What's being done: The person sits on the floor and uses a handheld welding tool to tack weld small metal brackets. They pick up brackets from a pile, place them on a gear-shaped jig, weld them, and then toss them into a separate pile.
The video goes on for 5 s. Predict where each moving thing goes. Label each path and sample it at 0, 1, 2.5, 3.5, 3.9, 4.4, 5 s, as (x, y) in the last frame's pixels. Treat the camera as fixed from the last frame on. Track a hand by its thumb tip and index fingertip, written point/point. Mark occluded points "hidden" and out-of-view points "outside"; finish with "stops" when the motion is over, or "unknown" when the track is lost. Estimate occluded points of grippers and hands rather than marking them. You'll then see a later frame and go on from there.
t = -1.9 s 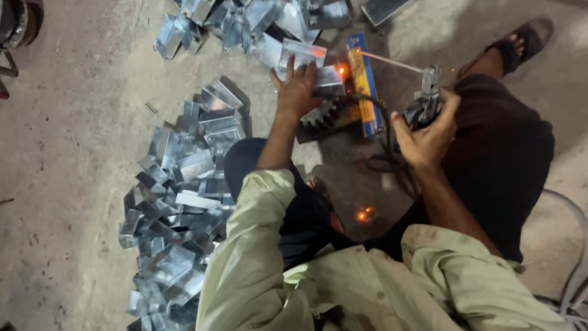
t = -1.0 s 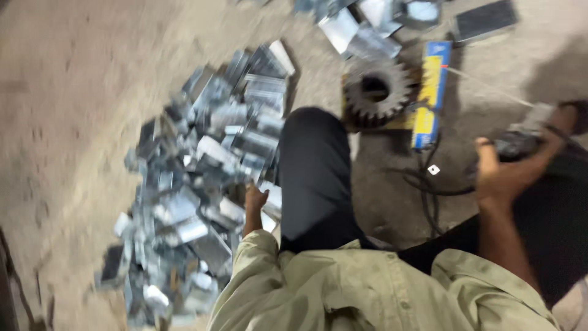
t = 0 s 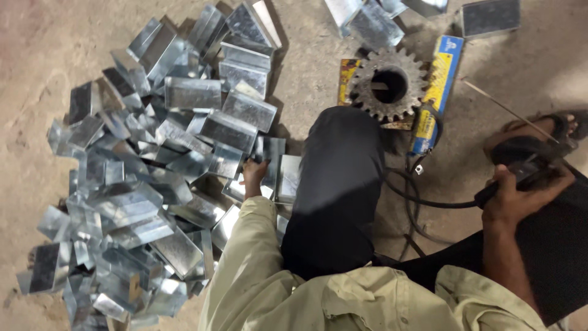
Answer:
welding electrode holder with rod: (531, 169) (524, 191) (520, 181) (490, 169) (512, 177) (504, 175) (506, 172)
galvanized metal bracket: (269, 164) (401, 82) (435, 85) (437, 82) stops
left hand: (271, 165)/(251, 155) (403, 69)/(421, 54) (388, 60)/(398, 40) (397, 75)/(411, 54) (394, 60)/(407, 42) (388, 56)/(399, 37) (390, 51)/(403, 32)
right hand: (498, 171)/(547, 162) (495, 179)/(546, 182) (488, 179)/(548, 170) (508, 168)/(528, 167) (481, 174)/(535, 165) (475, 173)/(529, 162) (477, 173)/(533, 161)

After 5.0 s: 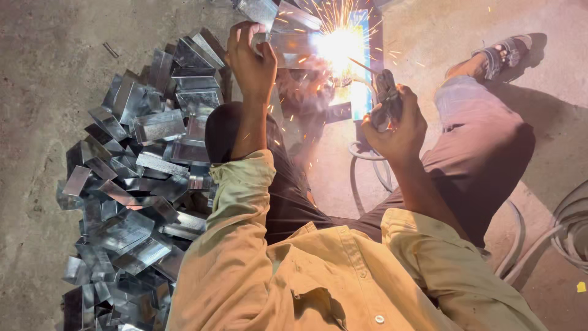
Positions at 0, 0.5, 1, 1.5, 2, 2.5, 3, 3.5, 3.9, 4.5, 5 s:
welding electrode holder with rod: (387, 104) (408, 102) (411, 105) (412, 107) (413, 105) (399, 109) (392, 106) (400, 106) (401, 104) (410, 102) (413, 103)
galvanized metal bracket: (299, 51) (303, 54) (302, 64) (299, 38) (303, 59) (301, 57) (306, 59) (311, 53) (310, 51) (311, 51) (306, 56)
left hand: (259, 45)/(258, 26) (297, 65)/(289, 27) (277, 49)/(282, 36) (279, 58)/(275, 23) (289, 68)/(315, 41) (296, 55)/(297, 41) (299, 53)/(297, 19) (285, 36)/(281, 16) (286, 36)/(283, 18) (274, 27)/(266, 1) (306, 69)/(303, 44)
right hand: (369, 115)/(398, 86) (380, 109)/(419, 86) (383, 111)/(420, 89) (385, 111)/(421, 90) (385, 111)/(423, 90) (376, 115)/(411, 93) (369, 114)/(403, 90) (376, 110)/(410, 92) (377, 111)/(409, 92) (385, 108)/(422, 90) (384, 107)/(423, 92)

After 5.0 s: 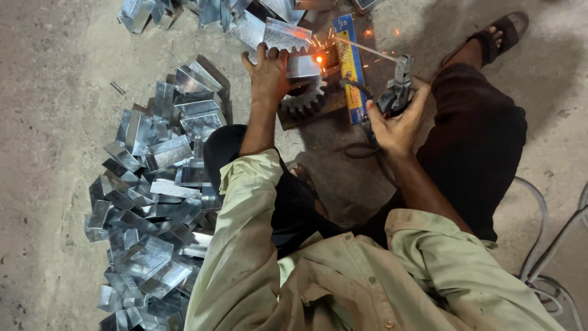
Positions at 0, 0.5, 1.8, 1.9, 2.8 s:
welding electrode holder with rod: (397, 94) (397, 93) (376, 97) (376, 97) (385, 93)
left hand: (293, 77)/(286, 53) (288, 69)/(275, 37) (277, 55)/(272, 42) (271, 50)/(266, 38) (266, 48)/(259, 36)
right hand: (370, 101)/(405, 81) (371, 102)/(404, 82) (356, 108)/(383, 80) (359, 106)/(385, 79) (363, 101)/(389, 80)

